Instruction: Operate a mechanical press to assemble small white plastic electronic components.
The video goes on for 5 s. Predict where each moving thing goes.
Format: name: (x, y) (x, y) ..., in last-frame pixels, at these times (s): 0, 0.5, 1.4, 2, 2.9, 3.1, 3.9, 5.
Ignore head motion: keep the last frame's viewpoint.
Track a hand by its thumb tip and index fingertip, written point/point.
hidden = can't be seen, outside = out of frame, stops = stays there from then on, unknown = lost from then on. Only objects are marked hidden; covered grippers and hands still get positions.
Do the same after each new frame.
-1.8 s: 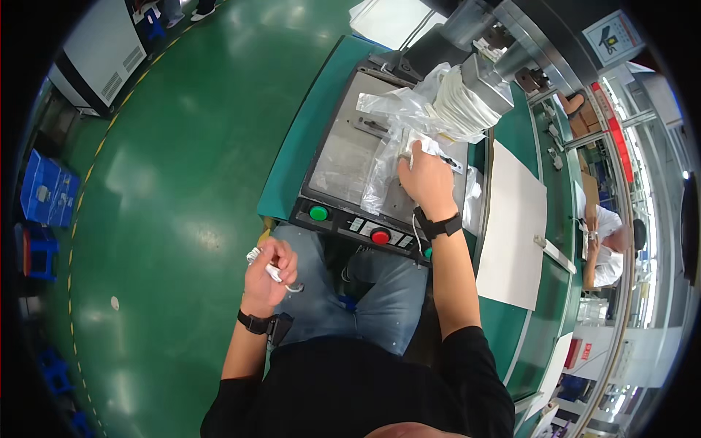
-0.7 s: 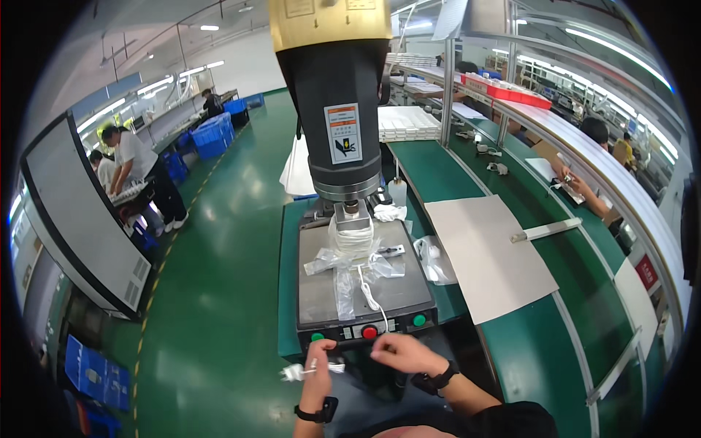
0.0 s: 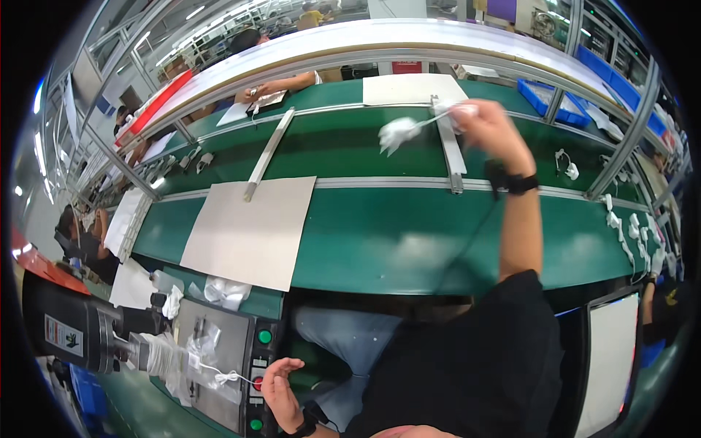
white charger with cable: hidden hidden (212, 235) (212, 235) (212, 235) (212, 235) (212, 235) (405, 130)
left hand: (277, 375)/(288, 359) (247, 393)/(257, 379) (213, 408)/(214, 400) (216, 406)/(215, 400) stops
right hand: (456, 113)/(456, 125) (388, 115)/(395, 117) (263, 270)/(155, 267) (259, 238)/(185, 236) (264, 238)/(216, 255) (258, 237)/(204, 210) (265, 229)/(260, 313) (418, 139)/(424, 139)

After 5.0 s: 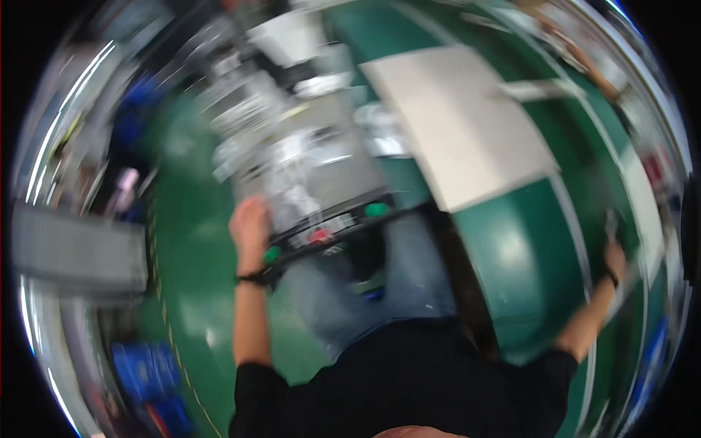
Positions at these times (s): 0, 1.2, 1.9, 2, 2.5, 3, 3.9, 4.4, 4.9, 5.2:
white charger with cable: (289, 155) (286, 159) (281, 176) (275, 201) (260, 299) (257, 287) (244, 278) (526, 216) hidden hidden
white charger with cable: (611, 224) (618, 168) (467, 145) (390, 172) (292, 146) (288, 152) (295, 177) stops
left hand: (260, 204)/(264, 203) (306, 186)/(299, 185) (275, 184)/(280, 179) (264, 201)/(268, 190) (276, 293)/(290, 286) (274, 282)/(285, 277) (279, 280)/(285, 257) (333, 310)/(347, 287) (292, 310)/(299, 301) (297, 319)/(305, 312)
right hand: (608, 242)/(608, 246) (615, 178)/(620, 165) (488, 157)/(474, 167) (411, 173)/(421, 190) (295, 156)/(300, 149) (296, 176)/(292, 150) (305, 290)/(282, 253) (585, 250)/(590, 223) (648, 302)/(653, 306) (627, 215)/(628, 208)

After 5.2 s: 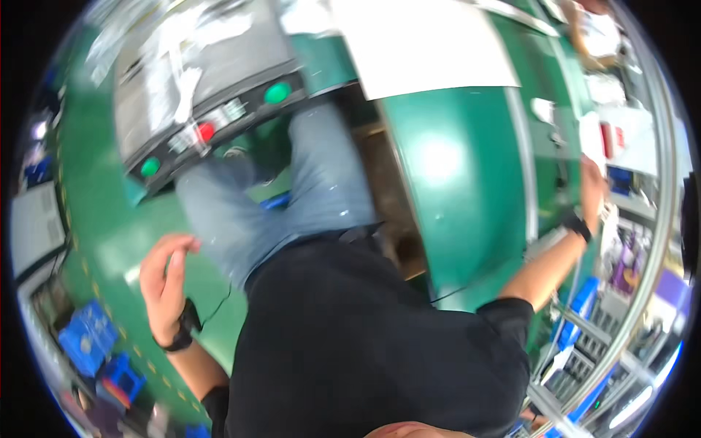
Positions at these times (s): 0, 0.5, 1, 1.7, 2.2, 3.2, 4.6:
white charger with cable: (177, 38) (177, 38) (168, 36) (122, 247) (121, 204) (117, 221) (555, 319)
white charger with cable: (544, 111) (547, 123) (539, 27) (168, 31) (139, 45) (147, 39) (147, 39)
left hand: (181, 253)/(190, 242) (171, 145)/(181, 141) (183, 54)/(197, 46) (152, 218)/(144, 201) (165, 181)/(154, 181) (180, 198)/(164, 181) (290, 253)/(295, 245)
right hand: (585, 169)/(585, 163) (541, 129)/(551, 122) (561, 76)/(545, 80) (190, 44)/(196, 29) (180, 71)/(176, 34) (205, 201)/(185, 164) (557, 106)/(554, 106)

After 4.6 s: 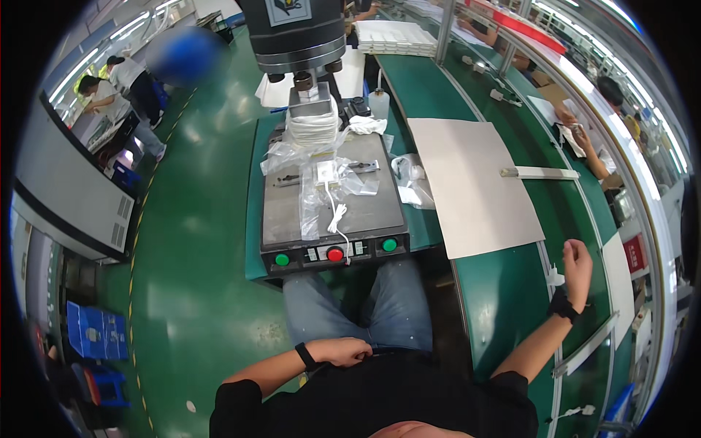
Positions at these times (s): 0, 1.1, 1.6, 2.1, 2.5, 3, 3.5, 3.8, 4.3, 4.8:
white charger with cable: (326, 174) (326, 174) (326, 174) (326, 174) (326, 174) (343, 229) (273, 230) (218, 231) (224, 303) (225, 285)
white charger with cable: (555, 279) (555, 279) (563, 288) (564, 287) (566, 289) (624, 285) (460, 214) (382, 190) (334, 167) (334, 174)
left hand: (362, 361)/(367, 356) (352, 364)/(357, 360) (363, 356)/(365, 351) (363, 359)/(364, 353) (360, 344)/(359, 344) (330, 198)/(332, 203) (334, 181)/(336, 189) (224, 268)/(233, 238) (243, 309)/(255, 303) (258, 297)/(269, 296)
right hand: (568, 243)/(568, 244) (568, 250)/(570, 252) (572, 293)/(574, 279) (564, 293)/(569, 280) (565, 292)/(570, 285) (624, 282)/(618, 274) (467, 229)/(461, 213) (387, 200)/(383, 205) (336, 179)/(338, 172) (325, 193)/(327, 171)

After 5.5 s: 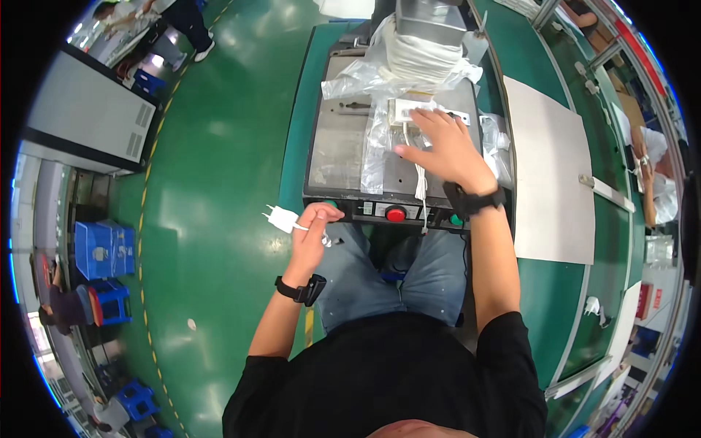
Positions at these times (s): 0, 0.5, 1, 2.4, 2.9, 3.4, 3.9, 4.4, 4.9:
white charger with cable: (283, 219) (287, 212) (390, 234) hidden hidden hidden hidden hidden hidden
white charger with cable: (406, 112) (404, 124) (404, 124) (404, 124) (378, 148) (266, 253) (265, 213) (267, 220) (367, 217)
white charger with cable: (593, 306) (593, 306) (593, 306) (639, 337) (458, 161) (407, 110) (416, 142) stops
left hand: (321, 211)/(333, 214) (321, 205)/(333, 210) (412, 283)/(424, 252) (401, 144)/(397, 140) (385, 192)/(393, 166) (305, 254)/(301, 235) (325, 207)/(287, 175) (322, 211)/(300, 191) (415, 281)/(426, 228)
right hand: (404, 147)/(419, 119) (464, 212)/(450, 224) (378, 272)/(387, 216) (630, 338)/(634, 331) (472, 168)/(467, 180) (396, 129)/(409, 115) (454, 180)/(465, 198) (439, 227)/(447, 233) (439, 263)/(433, 248)

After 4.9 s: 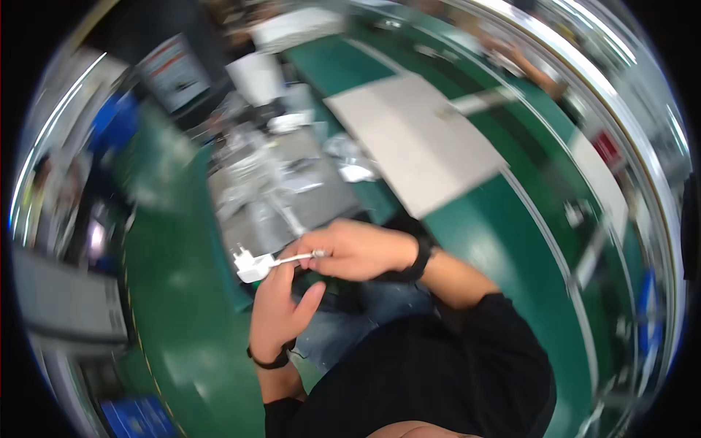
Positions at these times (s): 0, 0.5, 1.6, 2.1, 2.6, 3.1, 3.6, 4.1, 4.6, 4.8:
white charger with cable: (254, 266) (615, 273) hidden hidden hidden hidden hidden hidden hidden hidden
white charger with cable: (279, 208) (279, 208) (268, 202) (255, 321) (242, 297) (237, 296) (288, 271) (627, 266) hidden hidden
white charger with cable: (576, 212) (576, 212) (325, 180) (278, 177) (276, 192) stops
white charger with cable: hidden hidden (531, 146) (531, 146) (531, 146) (531, 146) (531, 146) (531, 146) (531, 146) (541, 163)
left hand: (319, 289)/(304, 250) (275, 235)/(285, 236) (271, 224)/(283, 212) (267, 318)/(288, 313) (255, 292)/(268, 284) (252, 288)/(264, 280) (322, 284)/(320, 278) (359, 280)/(364, 279) (354, 281)/(356, 278) (334, 276)/(335, 275)
right hand: (314, 265)/(306, 258) (625, 272)/(631, 274) (348, 177)/(351, 189) (279, 189)/(280, 181) (300, 199)/(297, 181) (353, 227)/(358, 241) (299, 292)/(299, 266) (624, 278)/(636, 266) (563, 176)/(564, 162) (543, 169)/(545, 162)

